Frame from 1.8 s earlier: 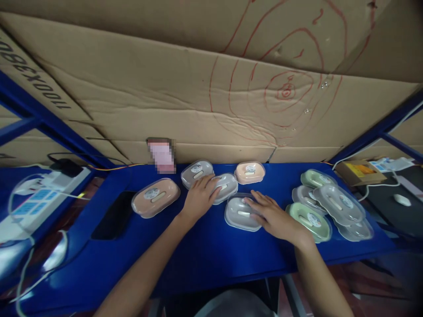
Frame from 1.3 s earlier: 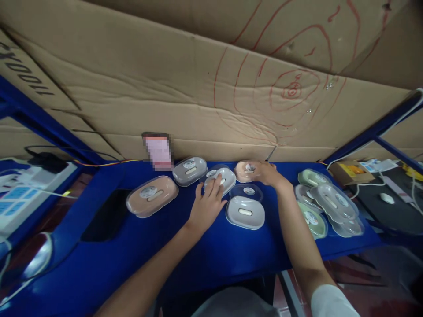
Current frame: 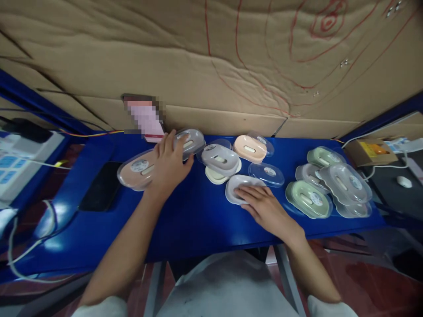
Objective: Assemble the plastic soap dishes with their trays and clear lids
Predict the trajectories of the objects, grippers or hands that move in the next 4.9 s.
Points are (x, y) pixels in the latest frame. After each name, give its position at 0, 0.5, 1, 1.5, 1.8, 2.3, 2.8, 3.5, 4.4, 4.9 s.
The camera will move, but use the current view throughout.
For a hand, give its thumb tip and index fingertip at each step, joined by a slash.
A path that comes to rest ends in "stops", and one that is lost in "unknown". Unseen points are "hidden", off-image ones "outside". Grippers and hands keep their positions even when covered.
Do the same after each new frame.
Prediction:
green soap dish insert: (308, 200) (308, 200) (308, 200) (308, 200) (308, 200) (308, 200) (308, 200) (296, 202) (178, 200) (203, 156)
peach soap dish insert: (137, 171) (137, 171) (137, 171) (137, 171) (137, 171) (154, 175) (163, 176) (258, 142) stops
grey soap dish insert: (245, 189) (250, 178) (268, 176) stops
grey soap dish insert: (190, 143) (190, 145) (195, 147) (195, 149) (195, 148) (196, 148) stops
cream soap dish tray: hidden (241, 236) (242, 219) (250, 213) (250, 213) (250, 213) (250, 213) (252, 206) (244, 199) (244, 199)
clear lid with sticker: (188, 140) (189, 143) (189, 146) (189, 176) (195, 204) (197, 213) stops
clear lid with sticker: (139, 166) (139, 166) (139, 166) (139, 166) (139, 166) (144, 169) (134, 176) (159, 164) stops
clear lid with sticker: (313, 198) (313, 198) (313, 198) (313, 198) (313, 198) (313, 198) (313, 198) (301, 200) (200, 146) (188, 139)
left hand: (192, 154)/(190, 137) (204, 158)/(197, 145) (191, 149)/(192, 141) (201, 168)/(190, 146) (210, 201)/(204, 183) (147, 173)/(140, 163) (137, 179)/(133, 172) (257, 242)/(263, 224) (192, 203)/(158, 183) (204, 194)/(176, 169)
right hand: (243, 204)/(232, 191) (250, 192)/(240, 180) (240, 218)/(226, 213) (213, 164)/(201, 157) (193, 163)/(195, 154) (197, 156)/(194, 150) (171, 184)/(165, 185) (291, 213)/(293, 195) (199, 167)/(194, 145) (208, 168)/(196, 159)

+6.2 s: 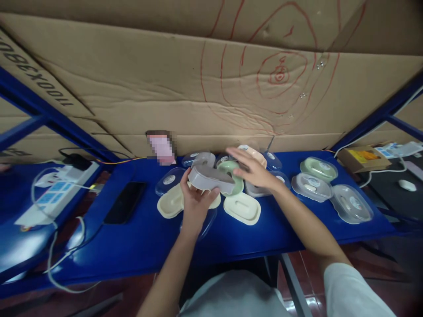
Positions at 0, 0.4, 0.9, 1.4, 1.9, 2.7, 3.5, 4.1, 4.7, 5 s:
green soap dish insert: (319, 169) (319, 169) (319, 169) (319, 169) (319, 169) hidden (299, 161) (271, 159) stops
grey soap dish insert: (211, 179) (229, 152) (223, 152) stops
grey soap dish insert: (311, 187) (311, 187) (304, 185) (284, 181) (250, 176) (246, 169) (248, 174) stops
grey soap dish insert: (351, 203) (351, 203) (351, 203) (351, 203) (351, 203) (351, 203) (351, 203) (333, 210) (249, 224) (241, 232)
cream soap dish tray: hidden (207, 170) (199, 184) stops
clear lid with sticker: (354, 203) (354, 203) (354, 203) (354, 203) (354, 203) (354, 203) (354, 203) (340, 209) (258, 229) (252, 235)
clear lid with sticker: (313, 183) (313, 183) (307, 181) (289, 176) (278, 161) (287, 159) stops
left hand: (218, 188)/(191, 168) (214, 180)/(187, 161) (212, 192)/(201, 176) (250, 223)/(235, 195) (257, 200)/(257, 185) (251, 196)/(259, 184) (235, 244)/(246, 240) (261, 258)/(268, 241) (238, 231)/(246, 218) (223, 244)/(239, 220)
right hand: (230, 172)/(224, 153) (240, 161)/(233, 152) (302, 187)/(304, 170) (279, 187)/(283, 168) (277, 161)/(282, 150) unknown

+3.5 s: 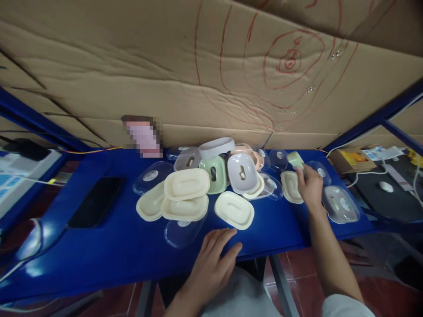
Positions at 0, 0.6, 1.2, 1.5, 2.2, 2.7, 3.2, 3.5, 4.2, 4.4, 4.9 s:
green soap dish insert: (296, 161) (267, 156) stops
grey soap dish insert: (340, 204) (328, 213) (246, 233) (237, 243) (229, 239) (271, 180) (275, 181) stops
cream soap dish tray: (234, 210) (234, 210) (234, 210) (234, 210) (234, 210) (234, 210) (234, 210) (237, 213) (260, 214) stops
cream soap dish tray: (186, 207) (186, 207) (186, 207) (186, 207) (186, 207) (186, 207) (186, 207) (186, 207) (186, 207) (186, 207) (174, 217)
cream soap dish tray: hidden hidden hidden hidden hidden (223, 253) (226, 244) (216, 260) (220, 246) (221, 242) (214, 245)
clear lid with sticker: (184, 229) (184, 229) (184, 229) (184, 229) (184, 229) (184, 229) (184, 229) (184, 229) (184, 229) (163, 249) (140, 247)
clear lid with sticker: (343, 203) (332, 211) (253, 234) (246, 240) (296, 175) stops
left hand: (228, 250)/(240, 245) (255, 264)/(263, 246) (233, 238)/(240, 220) (215, 255)/(233, 223) (233, 255)/(219, 219) (232, 274)/(206, 241) (223, 262)/(220, 240) (209, 281)/(208, 256) (189, 261)/(185, 242) (164, 273)/(160, 264) (174, 258)/(179, 243)
right hand: (293, 168)/(292, 162) (321, 216)/(335, 202) (252, 266)/(253, 216) (243, 277)/(247, 230) (256, 233)/(251, 206) (278, 199)/(272, 187) (246, 253)/(239, 233) (244, 238)/(240, 220) (232, 267)/(225, 251) (231, 259)/(225, 245) (220, 227)/(208, 217)

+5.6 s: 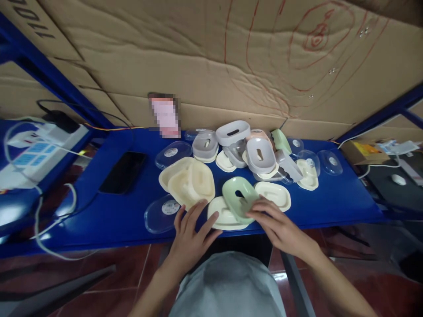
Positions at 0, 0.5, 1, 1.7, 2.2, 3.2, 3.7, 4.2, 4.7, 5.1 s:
green soap dish insert: (241, 198) (222, 212) (226, 206) (226, 203) (223, 209) (137, 202) stops
grey soap dish insert: (260, 155) (260, 155) (260, 155) (260, 155) (260, 155) (259, 153) (234, 212) (246, 200) (245, 204) (248, 206)
cream soap dish tray: (273, 195) (273, 195) (273, 195) (273, 195) (273, 195) (240, 197) (240, 200) hidden hidden hidden
cream soap dish tray: (187, 187) (184, 171) stops
clear lid with sticker: (165, 212) (166, 214) (153, 212) (226, 201) (223, 207) (134, 199) stops
clear lid with sticker: (283, 161) (283, 161) (283, 161) (283, 161) (283, 161) (283, 161) (283, 161) (283, 161) (283, 161) (281, 192)
left hand: (217, 226)/(217, 214) (182, 224)/(172, 202) (160, 221)/(150, 202) (228, 221)/(229, 198) (220, 226)/(222, 205) (225, 221)/(228, 205) (228, 224)/(235, 212) (237, 217)/(244, 206) (235, 218)/(243, 212) (238, 219)/(247, 210)
right hand: (259, 220)/(243, 215) (242, 225)/(229, 219) (239, 219)/(227, 213) (240, 223)/(231, 203) (237, 224)/(225, 209) (255, 175)/(254, 161) (249, 229)/(240, 223) (257, 220)/(251, 208) (285, 184)/(288, 173) (281, 212)/(279, 216)

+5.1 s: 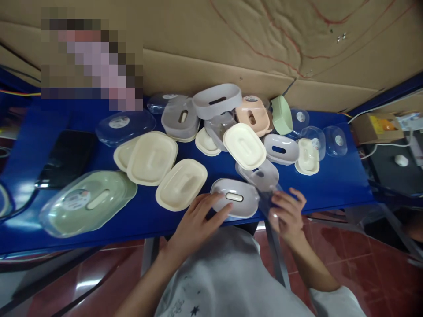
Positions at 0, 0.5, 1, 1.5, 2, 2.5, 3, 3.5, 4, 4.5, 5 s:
grey soap dish insert: (259, 174) (259, 174) (259, 174) (259, 174) (259, 174) (259, 174) (259, 174) (254, 192) (212, 205) (217, 206) (219, 204)
grey soap dish insert: (234, 197) (229, 197) (229, 200) (227, 201) (227, 202) (226, 200) (219, 175) (198, 172) stops
cream soap dish tray: (181, 184) (181, 184) (181, 184) (181, 184) (181, 184) (181, 184) (187, 203) (217, 210) hidden hidden hidden
clear lid with sticker: (272, 201) (230, 196) (229, 199) (230, 200) (231, 202) (230, 199) (223, 173) (200, 170) stops
clear lid with sticker: (314, 142) (314, 142) (314, 142) (314, 142) (314, 142) (314, 142) (314, 142) (314, 142) (314, 142) (314, 142) (292, 149)
left hand: (222, 213)/(231, 206) (216, 213)/(222, 195) (215, 215)/(219, 195) (219, 217)/(223, 199) (220, 216)/(226, 197) (219, 214)/(223, 194) (185, 230)/(196, 226) (197, 235)/(217, 232) (199, 225)/(206, 211) (207, 222)/(212, 209) (209, 222)/(210, 201)
right hand: (270, 207)/(267, 212) (243, 216)/(226, 214) (238, 218)/(224, 218) (239, 220)/(234, 209) (240, 221)/(234, 212) (240, 217)/(233, 206) (226, 197)/(225, 177) (265, 213)/(257, 201) (232, 221)/(217, 217) (266, 174)/(263, 158) (296, 175)/(307, 157)

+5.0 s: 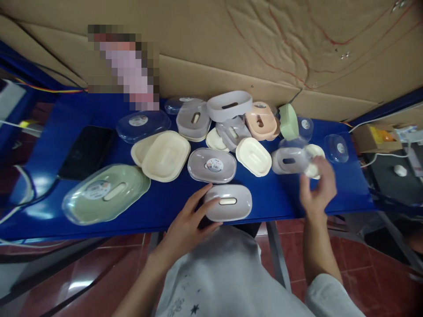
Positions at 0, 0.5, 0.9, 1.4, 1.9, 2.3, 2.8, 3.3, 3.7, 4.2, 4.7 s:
grey soap dish insert: (227, 202) (224, 204) (228, 203) (230, 205) (293, 189) stops
grey soap dish insert: (233, 133) (233, 133) (233, 133) (233, 133) (233, 133) (233, 133) (233, 133) (233, 133) (231, 128) (240, 128) (208, 207)
cream soap dish tray: (141, 151) (141, 151) (141, 151) (141, 151) (141, 151) (141, 151) (141, 151) (162, 161) (174, 168) stops
cream soap dish tray: (165, 156) (165, 156) (165, 156) (165, 156) (174, 166) (193, 203) (199, 200) (194, 204) (195, 203) (203, 204) (197, 192)
clear lid with sticker: (297, 153) (230, 205) (233, 204) (236, 202) (303, 186) stops
left hand: (216, 219)/(219, 198) (215, 220)/(215, 191) (217, 220)/(218, 192) (221, 221)/(221, 195) (183, 189)/(186, 175) (183, 228)/(193, 220) (191, 220)/(197, 217) (186, 223)/(192, 219) (186, 222)/(193, 219) (193, 222)/(201, 218) (192, 224)/(201, 214)
right hand: (300, 178)/(311, 161) (240, 222)/(230, 212) (242, 220)/(237, 208) (245, 219)/(238, 209) (274, 206)/(281, 195) (227, 194)/(218, 180) (149, 134)/(133, 121) (181, 173)/(175, 171) (233, 142)/(233, 137) (243, 136)/(245, 134) (220, 226)/(210, 218)

